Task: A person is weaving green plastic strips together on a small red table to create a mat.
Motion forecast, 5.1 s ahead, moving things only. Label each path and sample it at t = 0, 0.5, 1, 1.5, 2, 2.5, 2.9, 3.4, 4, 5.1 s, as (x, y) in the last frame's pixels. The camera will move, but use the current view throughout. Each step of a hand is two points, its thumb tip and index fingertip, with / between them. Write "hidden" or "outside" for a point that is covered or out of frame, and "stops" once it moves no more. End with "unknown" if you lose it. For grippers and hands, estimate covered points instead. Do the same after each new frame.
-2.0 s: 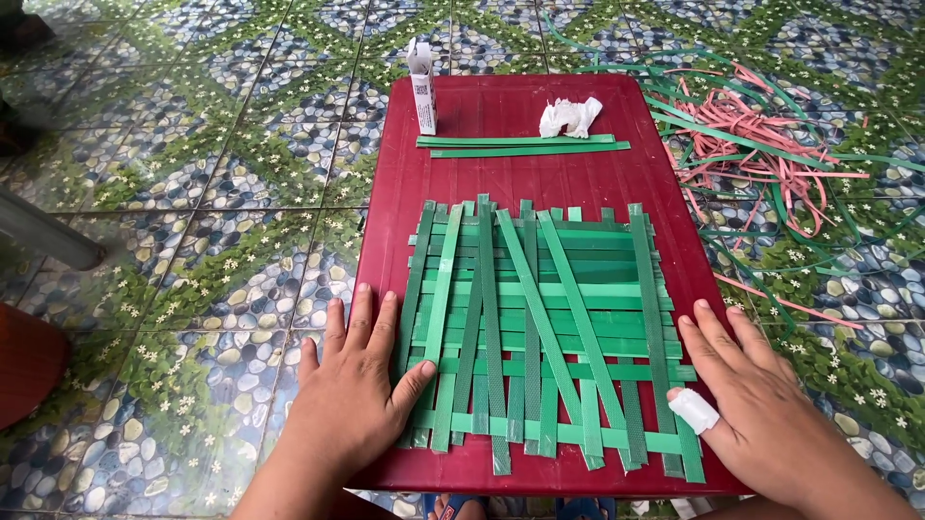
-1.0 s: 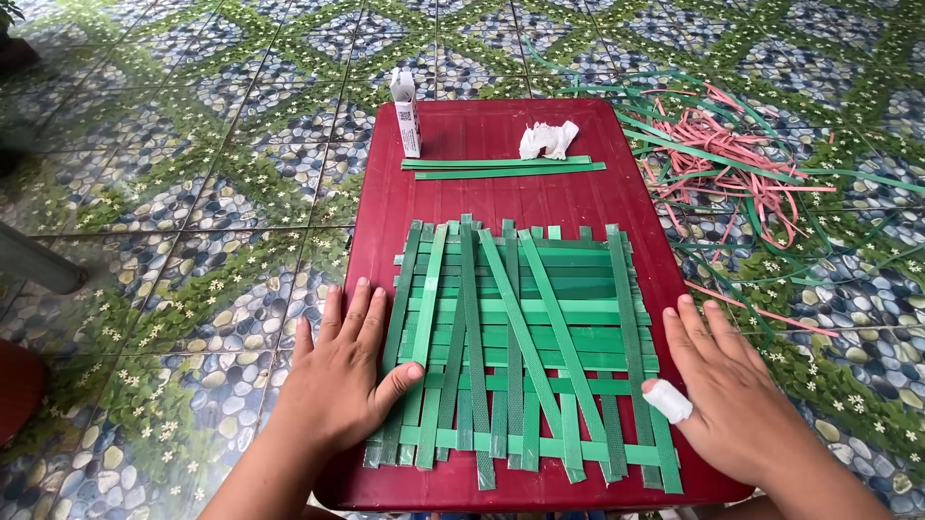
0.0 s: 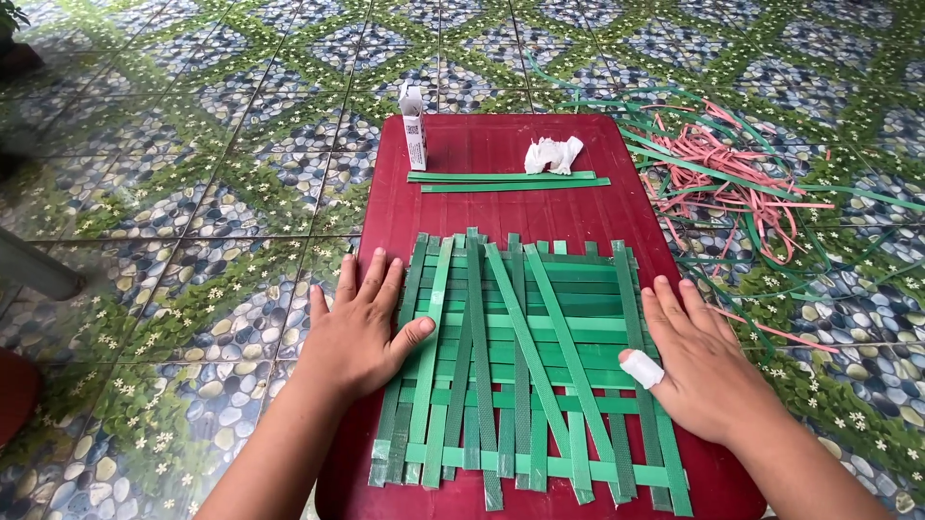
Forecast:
left hand: (430, 319)/(398, 259) (436, 313)/(405, 254) (440, 320)/(419, 261) (479, 365)/(488, 314) (484, 366)/(492, 312) (551, 381)/(549, 326) (548, 380)/(535, 306) (509, 345)/(484, 280) (494, 337)/(475, 283) (493, 269)/(482, 243)
right hand: (623, 352)/(649, 286) (622, 313)/(649, 263) (629, 323)/(640, 267) (560, 415)/(524, 356) (586, 395)/(560, 335) (601, 382)/(579, 327) (605, 382)/(579, 325) (583, 392)/(549, 336) (577, 384)/(555, 331) (575, 376)/(555, 325)

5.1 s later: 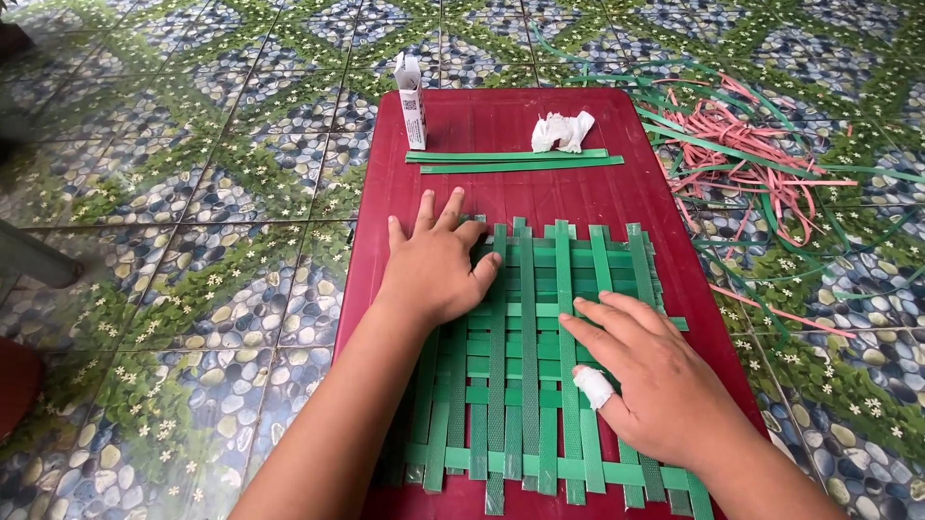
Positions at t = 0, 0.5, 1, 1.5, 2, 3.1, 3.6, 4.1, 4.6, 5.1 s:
left hand: (498, 257)/(485, 229) (494, 259)/(484, 228) (485, 255)/(480, 227) (459, 260)/(453, 231) (451, 266)/(448, 233) (539, 302)/(524, 252) (543, 271)/(522, 227) (545, 272)/(520, 223) (544, 273)/(517, 231) (544, 273)/(518, 233)
right hand: (586, 372)/(564, 318) (584, 368)/(567, 312) (587, 367)/(570, 312) (591, 367)/(573, 311) (591, 365)/(574, 308) (566, 385)/(548, 325) (550, 406)/(528, 350) (570, 411)/(527, 350) stops

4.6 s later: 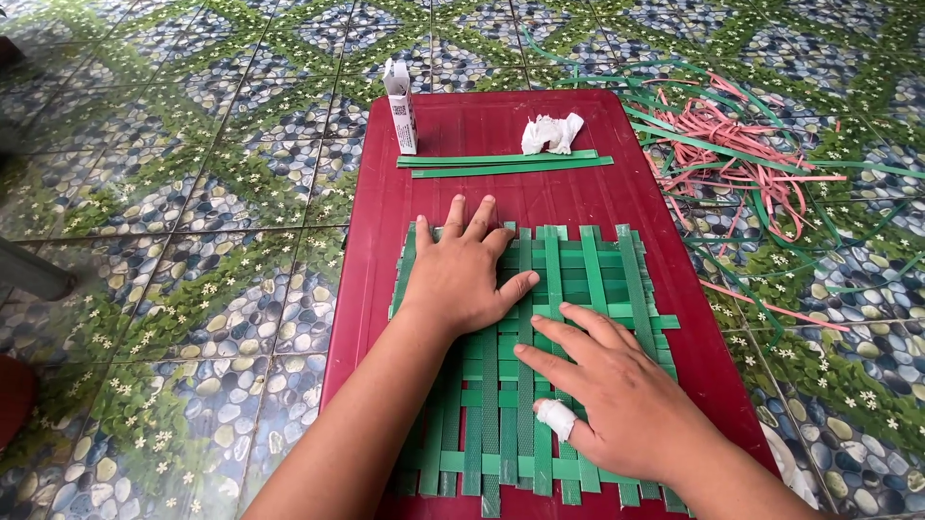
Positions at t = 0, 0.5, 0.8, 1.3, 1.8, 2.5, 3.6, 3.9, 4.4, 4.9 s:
left hand: (535, 274)/(508, 233) (535, 274)/(509, 235) (537, 274)/(510, 224) (534, 271)/(508, 233) (508, 245)/(502, 220) (504, 230)/(506, 224) (542, 474)/(537, 359) (532, 468)/(536, 362) (546, 464)/(541, 355) (533, 453)/(540, 354)
right hand: (564, 410)/(520, 351) (561, 413)/(518, 356) (560, 413)/(520, 355) (561, 412)/(518, 355) (564, 412)/(518, 354) (568, 411)/(519, 355) (579, 401)/(540, 337) (577, 405)/(554, 330) (579, 400)/(558, 326) (595, 397)/(560, 323)

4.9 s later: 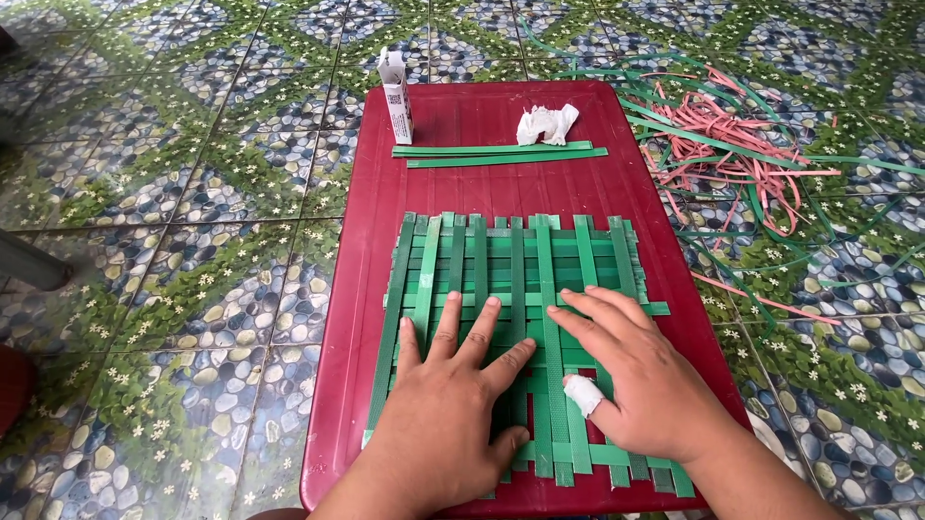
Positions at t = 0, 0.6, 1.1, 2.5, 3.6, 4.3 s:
green plastic strip: (507, 159) (507, 159) (507, 159) (513, 167) (543, 248) (494, 211)
left hand: (524, 438)/(531, 341) (531, 428)/(525, 327) (529, 436)/(529, 336) (440, 176)/(440, 172) (413, 288)/(421, 287) (444, 236)/(455, 241)
right hand: (585, 384)/(552, 311) (580, 383)/(553, 310) (579, 382)/(553, 308) (705, 266)/(696, 222) (727, 313)/(706, 273) (707, 308)/(687, 265)

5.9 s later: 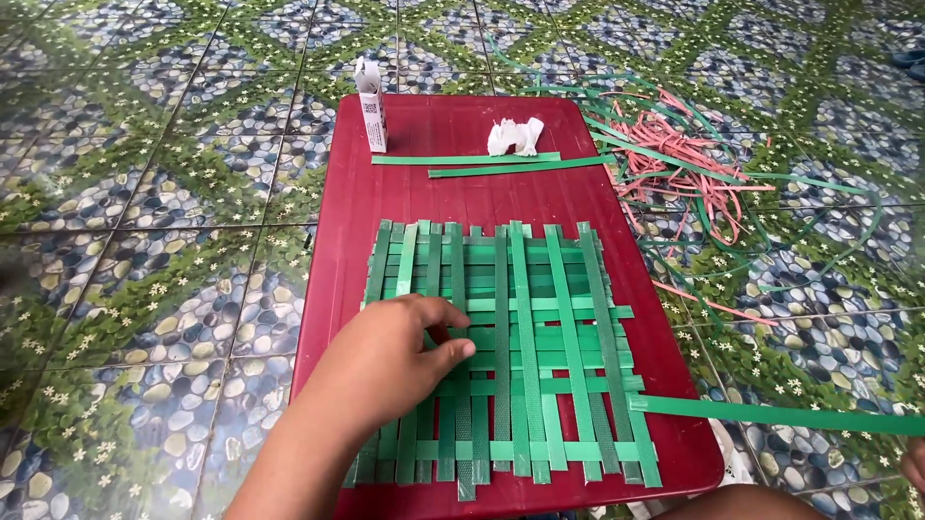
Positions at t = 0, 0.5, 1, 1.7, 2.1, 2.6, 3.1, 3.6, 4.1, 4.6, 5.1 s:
green plastic strip: hidden hidden (783, 404) (783, 397) (788, 391) (780, 394) (759, 404) (710, 399) (759, 396) (758, 398) (756, 405)
left hand: (469, 346)/(464, 330) (543, 424)/(533, 365) (604, 469)/(595, 388) (606, 469)/(594, 388) (607, 468)/(594, 390) (606, 469)/(594, 389) (608, 469)/(592, 387) (606, 468)/(595, 390) (608, 469)/(585, 377) stops

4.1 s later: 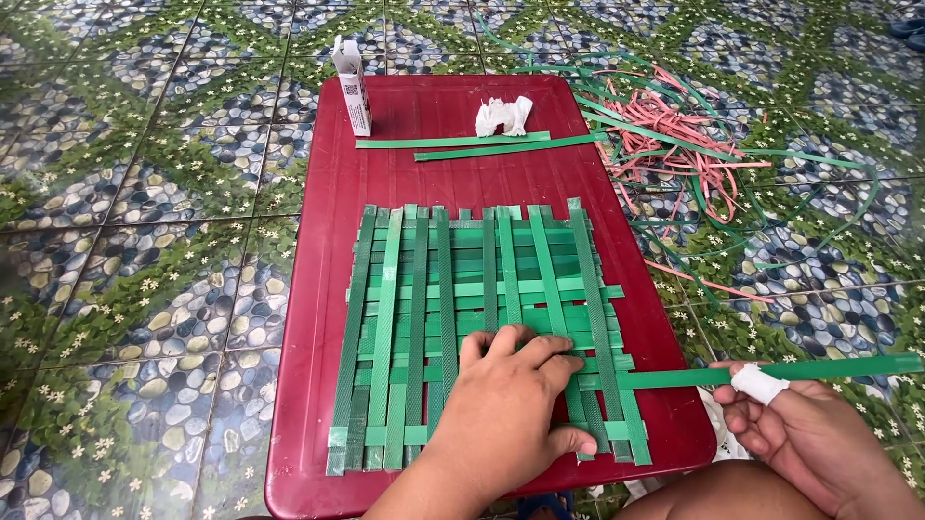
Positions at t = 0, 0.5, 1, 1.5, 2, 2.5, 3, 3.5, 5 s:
green plastic strip: (752, 374) (750, 376) (748, 383) (726, 377) (673, 371) (668, 372) (651, 373) (644, 374) (643, 367)
left hand: (597, 451)/(573, 360) (598, 454)/(569, 349) (598, 453)/(575, 352) (597, 454)/(578, 354) (573, 423)/(556, 344) (559, 417)/(546, 350) (558, 415)/(548, 349) (562, 417)/(549, 353) (561, 418)/(547, 359)
right hand: (742, 377)/(722, 370) (746, 378)/(723, 369) (754, 385)/(734, 382) (730, 379)/(710, 377) (735, 375)/(724, 370) (730, 380)/(710, 372) (719, 382)/(705, 374) (722, 386)/(711, 379) (691, 398)/(654, 358)

